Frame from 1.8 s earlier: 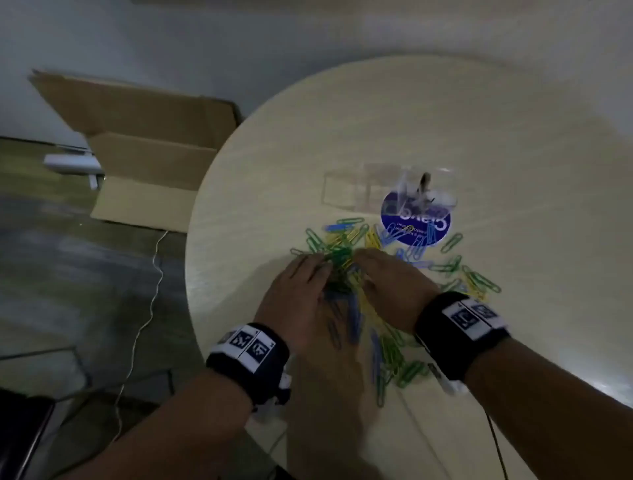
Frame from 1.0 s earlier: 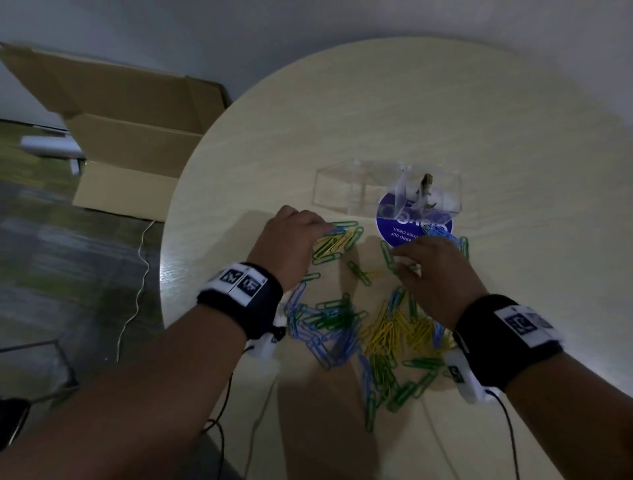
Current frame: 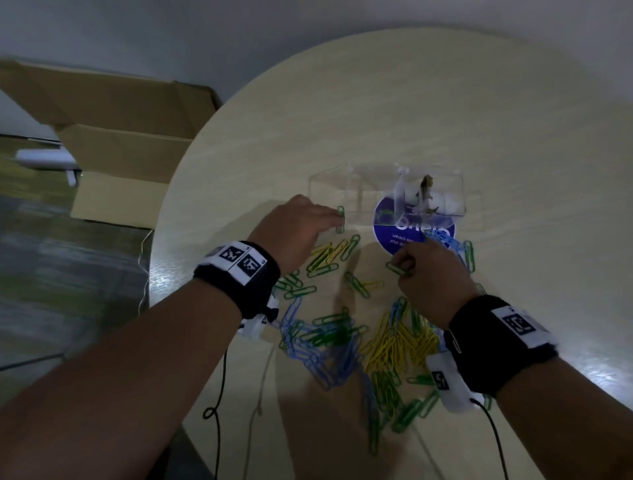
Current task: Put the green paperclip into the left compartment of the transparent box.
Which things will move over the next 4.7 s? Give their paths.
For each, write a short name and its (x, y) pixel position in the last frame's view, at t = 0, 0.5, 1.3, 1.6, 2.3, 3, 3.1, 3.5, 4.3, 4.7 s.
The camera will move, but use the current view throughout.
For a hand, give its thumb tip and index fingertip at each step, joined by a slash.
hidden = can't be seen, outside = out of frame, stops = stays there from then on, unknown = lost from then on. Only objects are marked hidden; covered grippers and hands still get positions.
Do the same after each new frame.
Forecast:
green paperclip: (340, 219) (293, 227) hidden hidden hidden hidden hidden hidden hidden hidden
green paperclip: (396, 268) (359, 252) (363, 256) hidden hidden hidden hidden hidden hidden hidden
green paperclip: (357, 285) (357, 285) (357, 285) (357, 285) (357, 285) (362, 273) (360, 271) hidden hidden hidden
left hand: (309, 231)/(338, 222) (292, 234)/(289, 236) (277, 281)/(278, 274) (309, 244)/(301, 237) (292, 250)/(299, 248) (288, 259)/(305, 249) (288, 246)/(303, 244) (271, 261)/(277, 254) (277, 282)/(278, 271) (304, 258)/(309, 248)
right hand: (405, 280)/(394, 267) (370, 252)/(352, 233) (375, 265)/(376, 266) (399, 246)/(401, 241) (382, 259)/(369, 248) (358, 283)/(364, 269) (365, 279)/(372, 266) (331, 282)/(328, 271) (370, 279)/(367, 275) (380, 267)/(385, 263)

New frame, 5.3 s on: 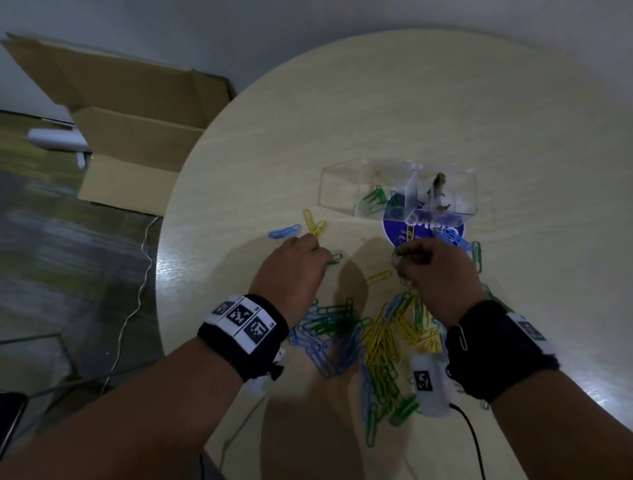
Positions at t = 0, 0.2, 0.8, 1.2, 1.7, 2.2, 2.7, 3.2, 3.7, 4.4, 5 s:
left hand: (317, 269)/(320, 267) (325, 270)/(327, 260) (367, 183)/(358, 179) (300, 243)/(308, 241) (272, 377)/(288, 347) (265, 282)/(266, 275) (290, 307)/(300, 299) (295, 323)/(319, 309) (292, 317)/(309, 300) (276, 315)/(288, 308) (368, 187)/(364, 181)
right hand: (394, 258)/(395, 254) (403, 252)/(403, 247) (404, 174)/(405, 190) (407, 251)/(399, 244) (326, 363)/(328, 308) (349, 271)/(357, 269) (349, 298)/(343, 296) (367, 313)/(362, 307) (402, 353)/(396, 347) (356, 330)/(346, 321) (417, 201)/(414, 198)

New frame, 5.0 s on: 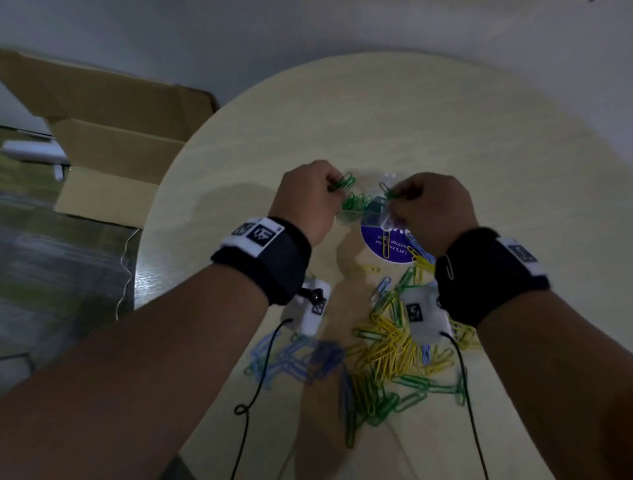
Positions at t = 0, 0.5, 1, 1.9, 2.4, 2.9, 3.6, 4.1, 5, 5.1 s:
left hand: (344, 194)/(341, 188) (270, 306)/(277, 303) (230, 365)/(251, 353) (227, 306)/(232, 302) (246, 273)/(249, 274) (252, 285)/(257, 281) (338, 319)/(384, 302) (343, 303)/(353, 286) (365, 314)/(370, 309) (353, 321)/(358, 315)
right hand: (390, 206)/(387, 203) (352, 321)/(339, 310) (325, 460)/(330, 418) (347, 365)/(352, 365) (315, 328)/(306, 319) (330, 341)/(320, 325) (405, 394)/(391, 377) (424, 342)/(418, 333) (421, 317)/(416, 308) (412, 317)/(408, 306)

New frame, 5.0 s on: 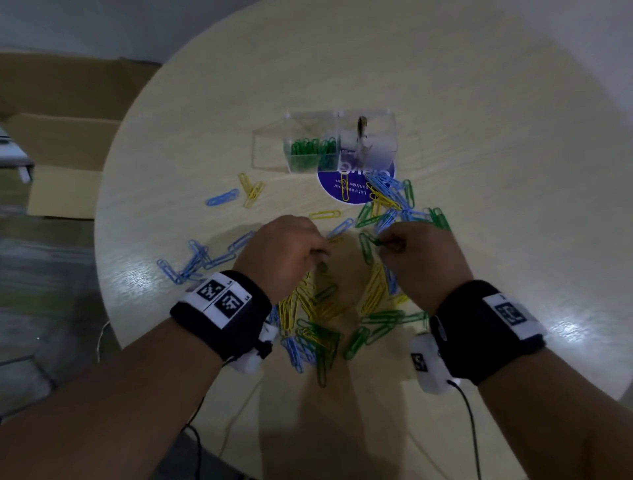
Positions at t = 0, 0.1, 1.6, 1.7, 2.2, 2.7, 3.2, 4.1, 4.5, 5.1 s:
left hand: (326, 255)/(331, 251) (316, 265)/(322, 259) (294, 256)/(301, 253) (294, 322)/(304, 315) (277, 302)/(295, 290) (260, 311)/(273, 304) (259, 310)/(260, 307) (264, 306)/(284, 288) (290, 356)/(293, 346) (268, 328)/(266, 322)
right hand: (381, 250)/(376, 244) (373, 252)/(370, 244) (353, 253)/(344, 244) (356, 319)/(346, 298) (357, 312)/(355, 275) (355, 291)/(348, 274) (329, 285)/(337, 286) (396, 323)/(382, 301) (375, 327)/(370, 314) (381, 328)/(370, 316)

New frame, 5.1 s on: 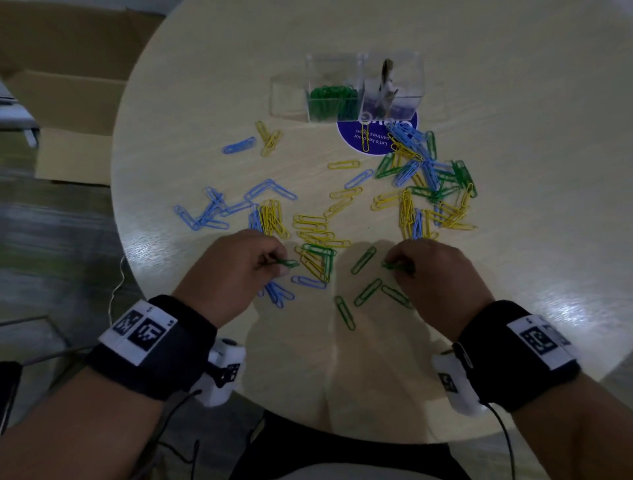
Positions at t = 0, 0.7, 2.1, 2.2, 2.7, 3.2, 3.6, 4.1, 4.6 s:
left hand: (286, 271)/(284, 264) (319, 318)/(330, 314) (320, 182)/(329, 177) (342, 284)/(351, 281) (335, 300)/(339, 298) (347, 332)/(346, 329) (340, 329)/(343, 323) (326, 187)/(324, 185) (312, 57)/(303, 54)
right hand: (398, 275)/(388, 263) (376, 263)/(371, 256) (419, 133)/(410, 125) (427, 222)/(420, 214) (449, 276)/(450, 264) (414, 312)/(409, 291) (408, 314)/(409, 305) (406, 195)/(413, 184) (370, 84)/(368, 76)

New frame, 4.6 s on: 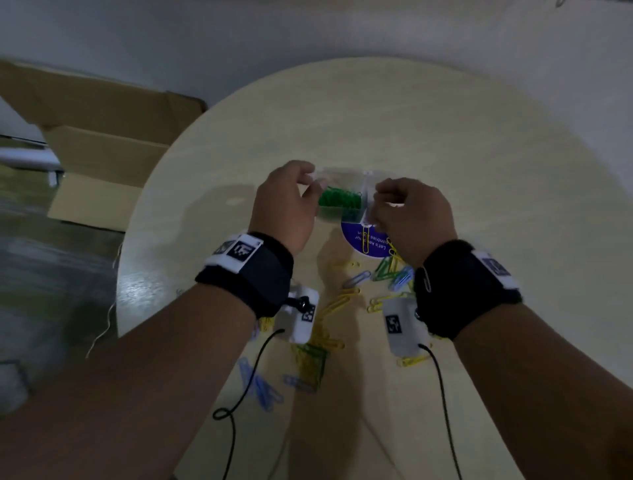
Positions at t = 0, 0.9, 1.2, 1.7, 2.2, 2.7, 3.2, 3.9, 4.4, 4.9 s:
left hand: (323, 180)/(316, 173) (298, 365)/(292, 353) (315, 374)/(311, 363) (342, 294)/(345, 283) (357, 338)/(360, 330) (315, 323)/(320, 317) (325, 348)/(329, 338) (305, 360)/(317, 355) (329, 193)/(325, 190) (333, 223)/(341, 221)
right hand: (373, 207)/(372, 198) (379, 348)/(374, 327) (402, 366)/(417, 325) (457, 312)/(455, 290) (471, 343)/(468, 329) (396, 356)/(395, 352) (396, 332)/(392, 327) (373, 337)/(365, 324) (385, 223)/(390, 214) (429, 235)/(421, 228)

